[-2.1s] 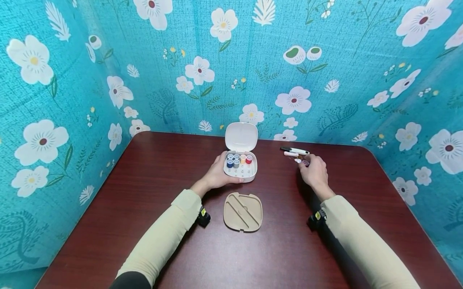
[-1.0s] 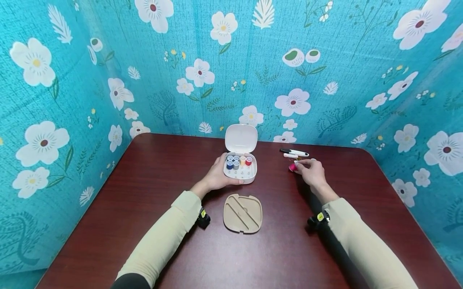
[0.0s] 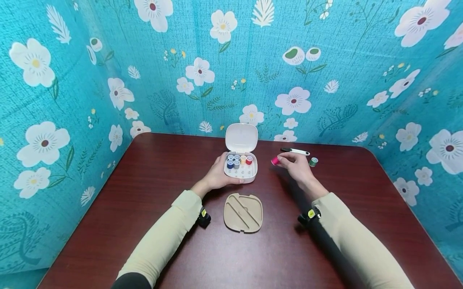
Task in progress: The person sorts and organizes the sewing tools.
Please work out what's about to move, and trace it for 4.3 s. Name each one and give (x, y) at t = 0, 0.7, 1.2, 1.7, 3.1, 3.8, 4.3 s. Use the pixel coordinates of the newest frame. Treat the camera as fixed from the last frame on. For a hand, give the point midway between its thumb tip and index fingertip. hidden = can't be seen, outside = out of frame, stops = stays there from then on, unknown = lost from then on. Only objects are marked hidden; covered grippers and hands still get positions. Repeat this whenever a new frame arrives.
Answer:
pink thread spool: (275, 161) (261, 161) (252, 161) (245, 163) (242, 165) stops
right hand: (282, 157) (268, 157) (258, 157) (250, 158) (246, 162) stops

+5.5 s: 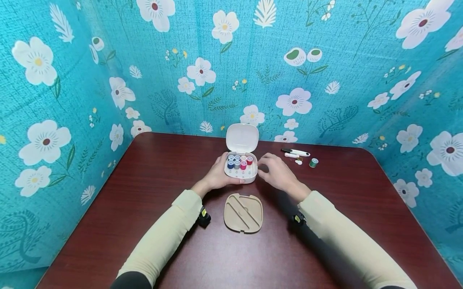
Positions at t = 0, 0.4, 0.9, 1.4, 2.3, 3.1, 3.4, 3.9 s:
green thread spool: (313, 163) (313, 163) (313, 163) (313, 163) (313, 163) (306, 166) (297, 168) (286, 167)
right hand: (262, 169) (271, 167) (286, 162) (306, 158) (321, 158) (314, 161) (305, 163) (293, 162)

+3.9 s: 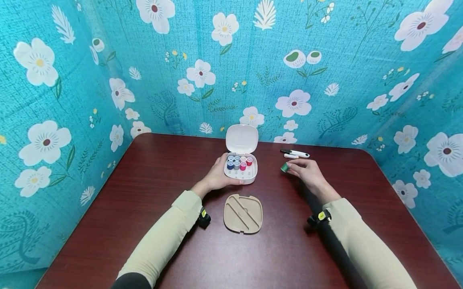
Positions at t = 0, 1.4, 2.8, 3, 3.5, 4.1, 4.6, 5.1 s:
green thread spool: (285, 168) (253, 163) (249, 167) stops
right hand: (292, 163) (258, 159) (253, 164) (253, 164) (252, 165) (253, 163) (250, 171) (244, 193)

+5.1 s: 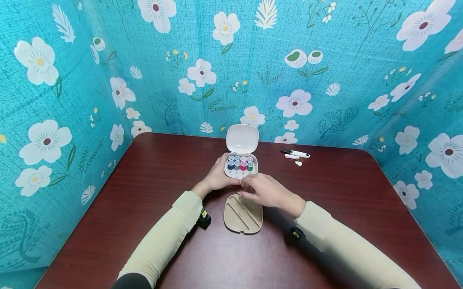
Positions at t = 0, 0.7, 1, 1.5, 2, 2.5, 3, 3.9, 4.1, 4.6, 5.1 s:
beige divider tray: (243, 214) (243, 214) (243, 214) (244, 213) (246, 208) (250, 195) (253, 175) (241, 161) (241, 162) stops
right hand: (245, 193) (243, 207) (243, 209) (243, 209) (246, 205) (251, 191) (255, 172) (245, 158) (243, 159) (243, 161) (243, 163)

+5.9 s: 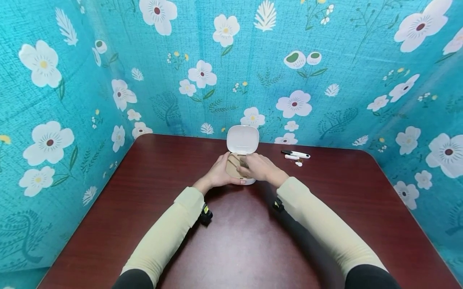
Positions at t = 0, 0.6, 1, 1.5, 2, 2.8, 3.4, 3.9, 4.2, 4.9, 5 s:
small silver needle threader: (299, 164) (299, 164) (299, 164) hidden hidden (297, 164) (294, 166) (288, 170) (279, 169) (260, 166) (258, 165)
right hand: (244, 169) (251, 172) (262, 166) (281, 161) (301, 161) (305, 165) (300, 167) (293, 172) (285, 170) (263, 166) (262, 165)

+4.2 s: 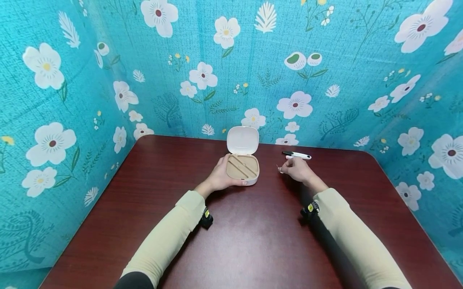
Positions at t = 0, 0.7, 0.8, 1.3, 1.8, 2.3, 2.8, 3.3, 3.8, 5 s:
small silver needle threader: (280, 170) (260, 167) (258, 166) (244, 168) (236, 173) (231, 173) stops
right hand: (286, 171) (264, 167) (263, 166) (249, 168) (241, 171) (237, 171) (245, 172) (255, 172) (268, 167) (302, 160)

